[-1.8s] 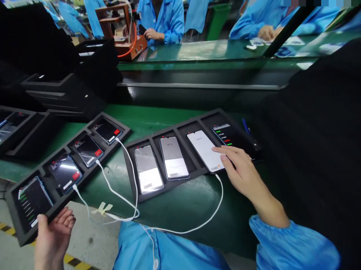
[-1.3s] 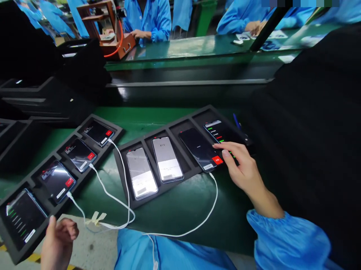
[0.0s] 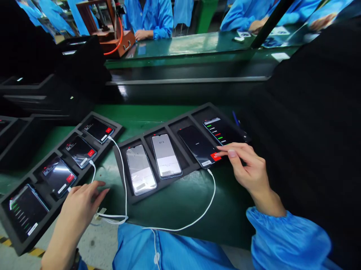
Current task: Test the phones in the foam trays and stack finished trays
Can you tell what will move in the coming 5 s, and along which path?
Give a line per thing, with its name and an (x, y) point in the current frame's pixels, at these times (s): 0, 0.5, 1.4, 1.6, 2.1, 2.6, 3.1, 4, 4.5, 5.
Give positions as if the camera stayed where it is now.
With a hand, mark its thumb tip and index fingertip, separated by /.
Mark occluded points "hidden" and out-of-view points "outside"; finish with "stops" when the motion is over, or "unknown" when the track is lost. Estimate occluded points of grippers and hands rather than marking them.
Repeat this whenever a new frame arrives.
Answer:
white cable: (192, 224) (204, 213) (192, 235) (191, 235) (185, 228) (188, 232) (191, 234) (191, 233) (173, 212) (173, 212)
left hand: (111, 188)/(106, 188) (212, 172)/(210, 166) (176, 184)/(184, 188) (173, 185)/(183, 189) (168, 183)/(178, 185) (170, 184)/(178, 185) (182, 194)/(189, 192) (189, 194)/(193, 195) (159, 233)/(167, 221) (58, 207)/(61, 211)
right hand: (228, 152)/(216, 155) (232, 152)/(219, 149) (159, 140)/(155, 136) (151, 137)/(150, 135) (151, 139)/(150, 137) (148, 145)/(153, 143) (158, 149)/(156, 139) (169, 149)/(160, 140) (170, 143)/(163, 139) (166, 145)/(163, 136)

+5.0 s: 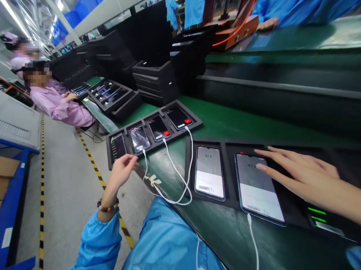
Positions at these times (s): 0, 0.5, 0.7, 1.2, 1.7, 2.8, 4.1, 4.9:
smartphone with screen film: (118, 147) (118, 147) (118, 147) (118, 147) (118, 147) (116, 150) (125, 155) (124, 155)
white cable: (145, 176) (147, 181) (150, 179) (156, 191) (158, 196) (121, 201) (124, 206) (120, 204)
left hand: (137, 157)/(135, 161) (146, 153)/(150, 154) (146, 154)/(149, 155) (146, 154)/(146, 155) (145, 150)/(152, 158) (105, 170)/(113, 175) (121, 167)/(132, 167) (119, 166)/(127, 171)
right hand: (258, 165)/(253, 153) (250, 163)/(243, 153) (240, 160)/(232, 149) (203, 152)/(190, 144) (172, 146)/(165, 142) (111, 141)/(113, 145) (113, 147)/(116, 142) (119, 154)/(117, 142)

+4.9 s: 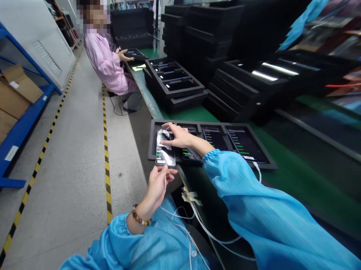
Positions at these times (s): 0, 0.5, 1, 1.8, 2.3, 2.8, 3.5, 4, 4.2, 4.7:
smartphone with screen film: (165, 148) (166, 151) (166, 150) (188, 140) stops
white cable: (166, 211) (162, 205) (162, 205) (168, 202) (192, 193) stops
left hand: (171, 164)/(167, 169) (171, 166)/(169, 169) (173, 166)/(169, 169) (161, 159)/(161, 165) (151, 145)/(149, 153) (264, 211)/(258, 211) (232, 208)/(231, 200) outside outside outside
right hand: (161, 144)/(161, 129) (163, 143)/(161, 132) (162, 150)/(161, 133) (201, 148)/(197, 138) outside outside outside outside outside outside

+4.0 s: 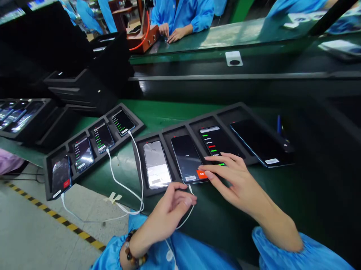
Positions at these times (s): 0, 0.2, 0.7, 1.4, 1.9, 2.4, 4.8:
white cable: (187, 217) (191, 218) (195, 219) (168, 238) (164, 228) (166, 227) (157, 221)
left hand: (195, 201)/(194, 193) (192, 192)/(192, 192) (192, 190)/(198, 194) (161, 197)/(170, 203) (158, 197)/(166, 201) (158, 195)/(165, 196) (158, 175)/(153, 155)
right hand: (207, 173)/(199, 171) (210, 172)/(202, 171) (229, 165)/(219, 164) (169, 161)/(164, 154) (143, 146)/(149, 142) (145, 141)/(151, 148) (261, 175)/(256, 166)

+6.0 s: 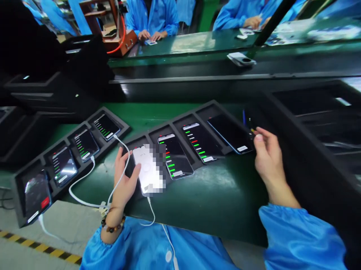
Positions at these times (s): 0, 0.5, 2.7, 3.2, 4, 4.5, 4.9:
black foam tray of phones: (189, 149) (181, 160) (182, 164) stops
white cable: (152, 222) (152, 222) (152, 222) (152, 222) (152, 222) (134, 224) (133, 224)
blue pen: (244, 119) (244, 119) hidden hidden (200, 186) (186, 196) (166, 219)
left hand: (137, 164)/(131, 153) (137, 179)/(130, 161) (128, 180)/(135, 177) (135, 183)/(133, 167) (126, 178)/(132, 171) (132, 207)/(130, 220) (133, 203)/(139, 219)
right hand: (254, 136)/(253, 130) (261, 167)/(257, 156) unknown

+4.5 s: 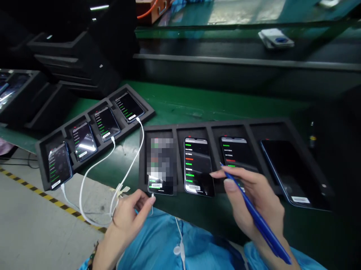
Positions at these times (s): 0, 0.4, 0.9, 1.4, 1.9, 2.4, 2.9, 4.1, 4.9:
blue pen: (257, 216) (218, 232) (208, 218) (197, 212) (203, 213) (256, 218) (265, 219) outside outside
left hand: (153, 196)/(149, 207) (155, 193)/(157, 208) (146, 198)/(150, 219) (138, 168)/(139, 183) (137, 169)/(138, 183) (136, 168)/(139, 181) (136, 168)/(138, 180) (138, 167)/(139, 180) (128, 158)/(130, 168)
right hand: (221, 182)/(222, 172) (186, 193)/(188, 197) (180, 186)/(187, 194) (174, 186)/(185, 200) (178, 187)/(189, 201) (215, 185)/(231, 208) (222, 186)/(238, 210) (282, 191)/(302, 220) outside/(350, 205)

